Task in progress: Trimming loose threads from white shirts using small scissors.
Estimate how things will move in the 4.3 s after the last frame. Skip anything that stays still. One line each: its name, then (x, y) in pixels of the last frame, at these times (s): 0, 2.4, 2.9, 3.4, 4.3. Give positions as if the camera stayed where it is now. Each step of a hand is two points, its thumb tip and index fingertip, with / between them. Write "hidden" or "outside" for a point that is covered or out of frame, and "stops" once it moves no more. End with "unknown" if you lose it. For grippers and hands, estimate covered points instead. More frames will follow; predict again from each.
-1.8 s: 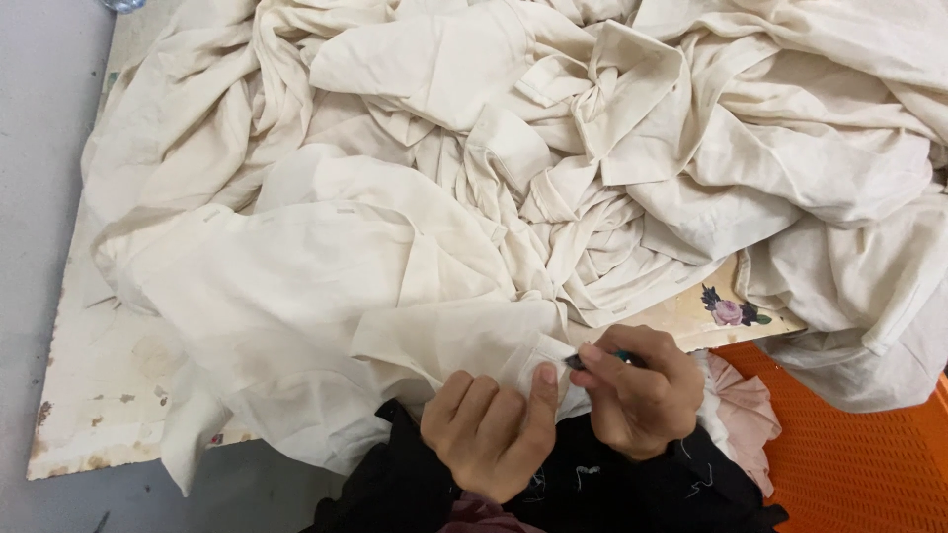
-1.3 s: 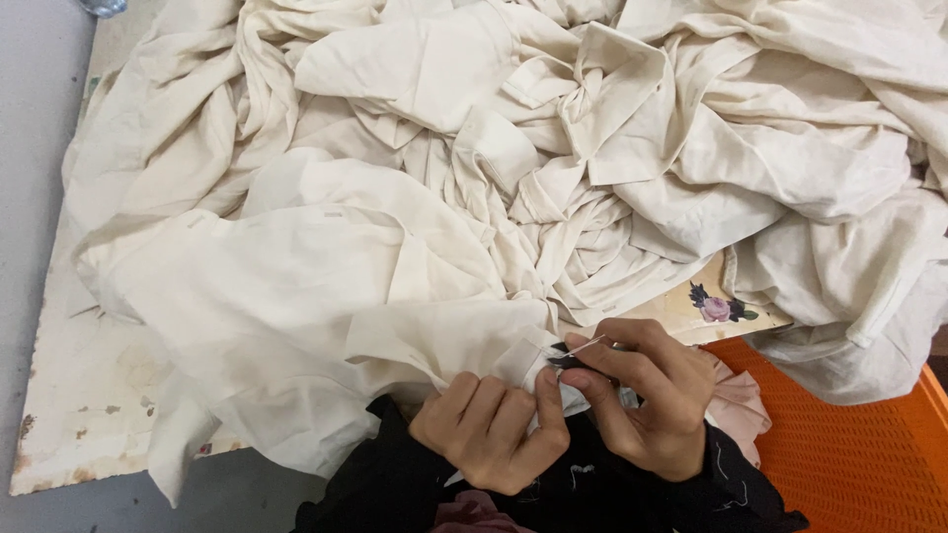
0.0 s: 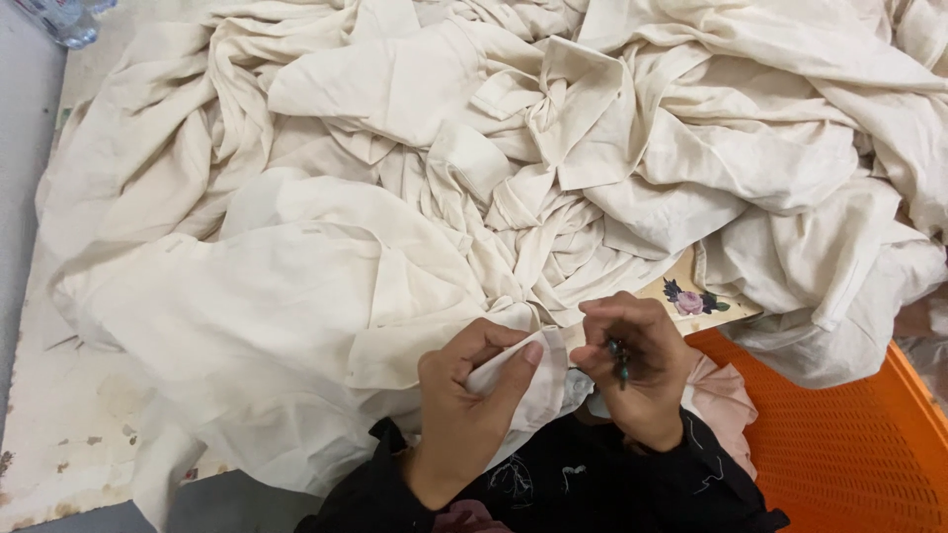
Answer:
small black thread snips: (619, 364) hidden (418, 290) (481, 404) (494, 473)
white button-up shirt: (304, 326) (413, 269) (361, 251) (342, 272) (392, 282)
left hand: (535, 347)/(538, 358) (232, 424)/(236, 428) (295, 444)/(296, 458) (241, 454)/(234, 426) (291, 302)/(308, 298)

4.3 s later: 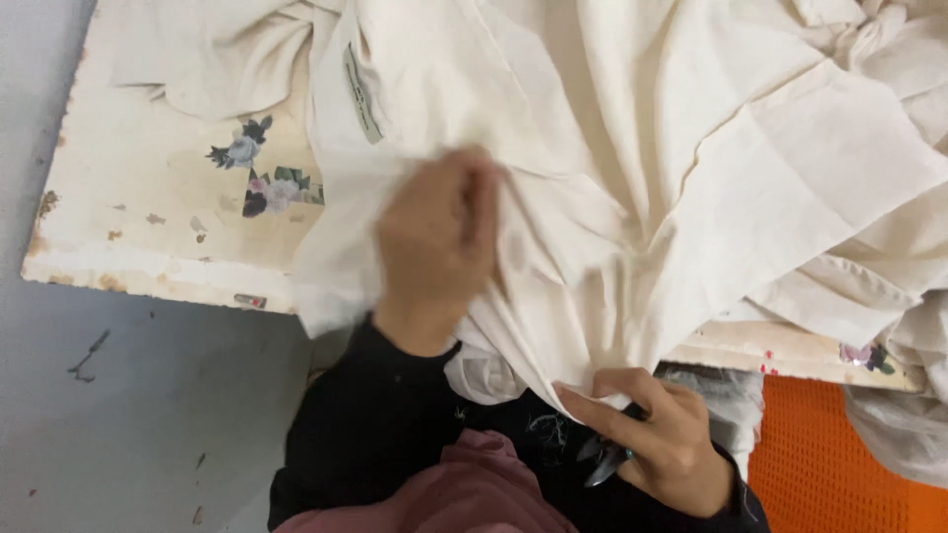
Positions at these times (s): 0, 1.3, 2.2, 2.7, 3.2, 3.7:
small black thread snips: (610, 459) (573, 365) (518, 355) (488, 347) (480, 343) (635, 384)
white button-up shirt: (607, 200) (532, 213) (517, 209) (520, 201) (541, 198) (576, 200)
left hand: (487, 173)/(500, 175) (467, 296)/(478, 298) (445, 316)/(462, 353) (453, 342)/(470, 374) (468, 354)/(469, 382) (374, 348)/(377, 345)
right hand: (639, 429)/(566, 393) (533, 340)/(516, 325) (541, 360)/(489, 330) (506, 344)/(482, 343) (487, 343)/(484, 349) (590, 427)/(575, 360)

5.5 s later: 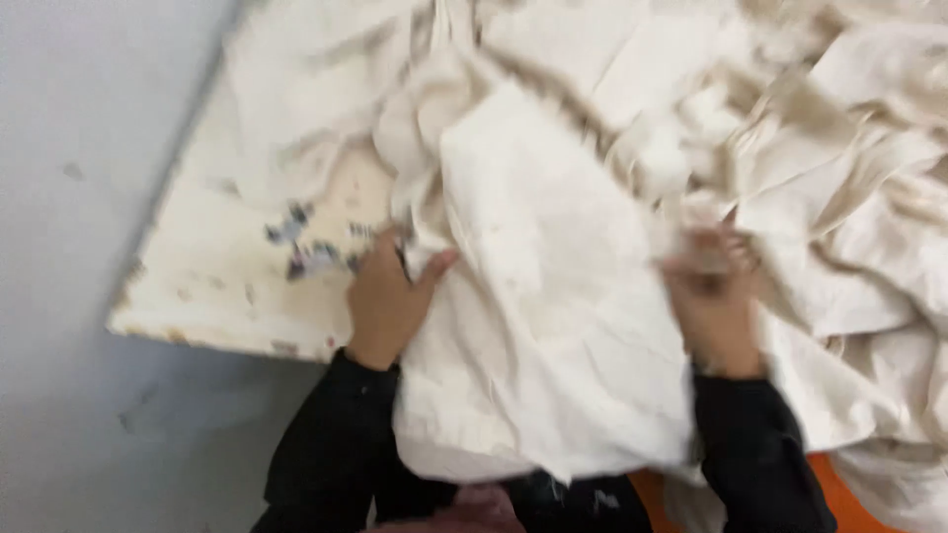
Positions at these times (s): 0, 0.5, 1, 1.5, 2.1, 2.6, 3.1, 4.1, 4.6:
small black thread snips: (708, 278) outside outside (596, 265) (732, 462) (611, 486) (584, 479) (629, 410) (668, 404)
white button-up shirt: (541, 303) (659, 301) (658, 225) (631, 263) (599, 248) (557, 278) (562, 279) stops
left hand: (445, 257)/(403, 242) (409, 55)/(439, 74) (382, 193)/(387, 220) (548, 224)/(507, 206) (382, 258)/(384, 224) (485, 349)/(497, 316) (585, 369)/(557, 340) (568, 462)/(571, 485) (602, 406)/(567, 369)
right hand: (667, 274)/(682, 233) outside outside (598, 272)/(580, 204) (678, 396)/(666, 379) (583, 457)/(576, 430) (572, 451)/(562, 435) (620, 408)/(634, 387) (644, 404)/(679, 384)

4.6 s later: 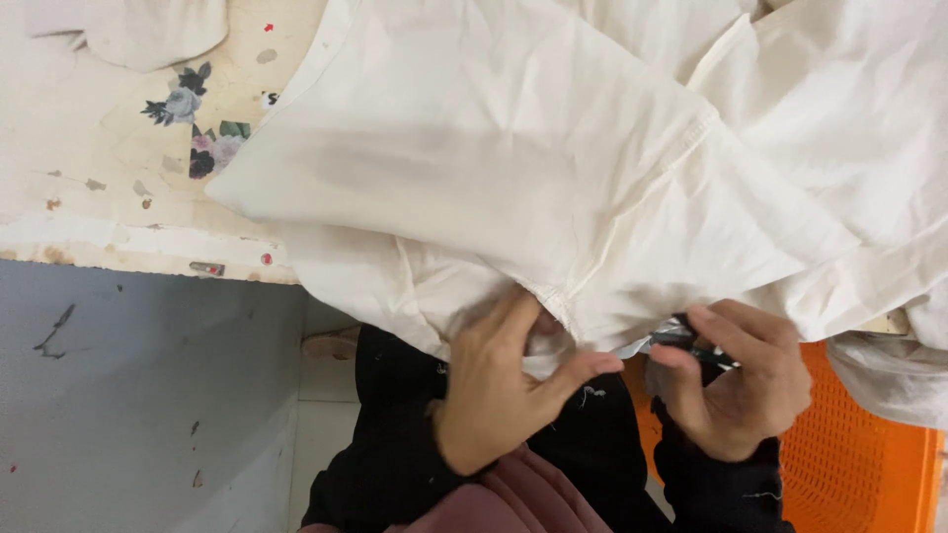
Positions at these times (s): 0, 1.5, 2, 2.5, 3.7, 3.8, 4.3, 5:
small black thread snips: (687, 342) (635, 336) (733, 527) (707, 482) (560, 274) (626, 302) (671, 331) (586, 371)
white button-up shirt: (570, 185) (580, 182) (600, 176) (618, 186) (564, 181) (556, 176) (557, 187) (559, 193)
left hand: (611, 366)/(562, 306) (552, 320)/(499, 292) (558, 329)/(514, 322) (568, 341)/(517, 330) (433, 290)/(361, 244) (391, 298)/(376, 268) (513, 344)/(498, 354) (522, 409)/(525, 411)
right hand: (655, 341)/(705, 318) (627, 332)/(610, 291) (686, 522)/(636, 501) (643, 432)/(633, 439) (545, 277)/(543, 237) (618, 276)/(603, 251) (649, 299)/(658, 280) (527, 378)/(540, 352)

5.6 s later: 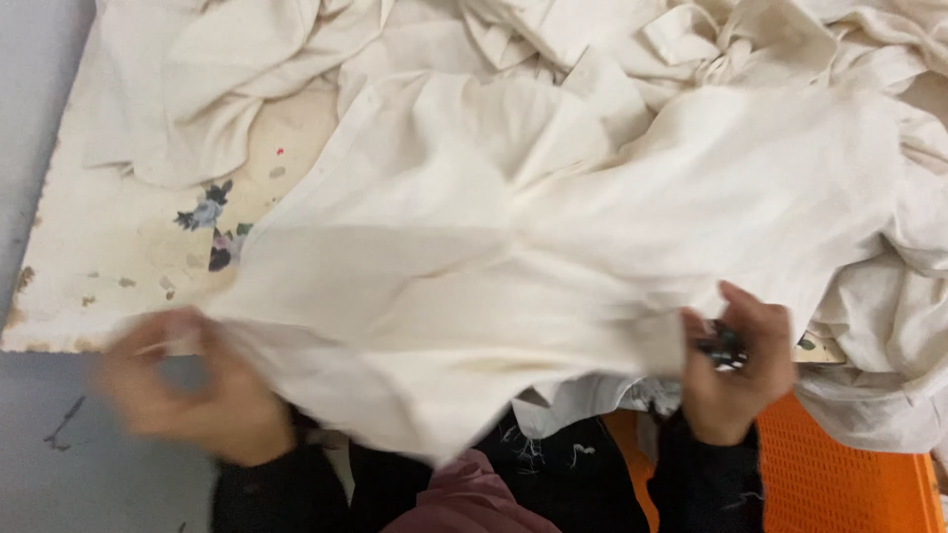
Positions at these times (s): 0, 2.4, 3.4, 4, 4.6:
small black thread snips: (720, 343) (669, 276) (941, 204) (912, 216) (843, 299)
white button-up shirt: (533, 266) (505, 240) (570, 283) (586, 309) (520, 284)
left hand: (201, 323)/(187, 320) (499, 338)/(471, 264) (381, 201)/(357, 155) (440, 275)/(410, 174) (247, 207)/(206, 136)
right hand: (687, 304)/(722, 292) (671, 261)/(665, 229) (845, 182)/(866, 155) (843, 197)/(856, 180) (868, 271)/(863, 257)

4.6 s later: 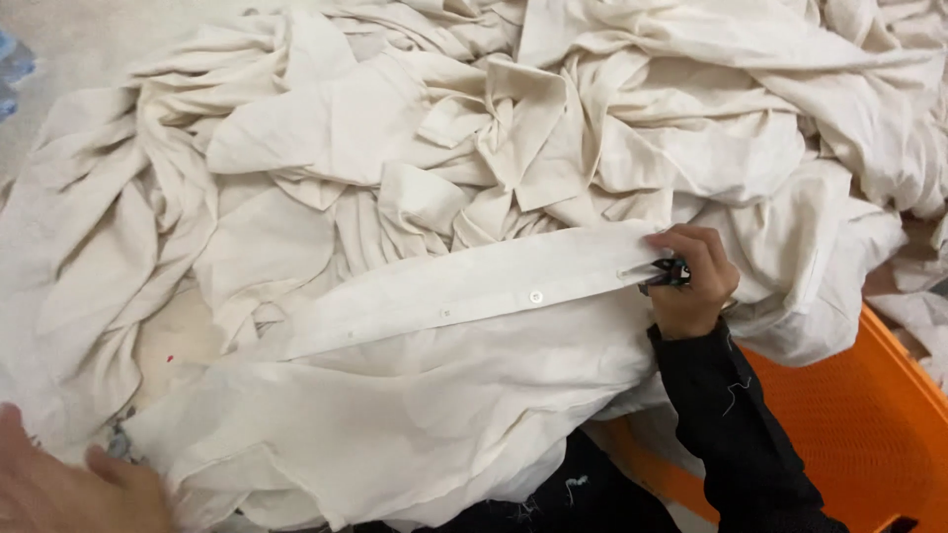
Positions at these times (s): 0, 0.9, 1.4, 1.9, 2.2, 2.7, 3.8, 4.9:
small black thread snips: (664, 272) (686, 309) (611, 344) (641, 362) (664, 362) (702, 299) (643, 342) (652, 423)
white button-up shirt: (407, 385) (426, 384) (438, 375) (433, 378) (420, 381) (416, 387) (404, 405) (394, 385)
left hand: (144, 434)/(73, 399) (461, 332)/(454, 309) (552, 344)/(565, 320) (573, 345)/(585, 328) (592, 368)/(559, 332) (588, 347)/(596, 354) (508, 387)/(498, 401) (402, 411)/(428, 402)
right hand: (671, 240)/(654, 235) (656, 280)/(659, 273) (585, 358)/(601, 325) (608, 364)/(627, 340) (611, 354)/(623, 360) (666, 284)/(658, 281) (611, 364)/(627, 314) (617, 367)/(629, 374)

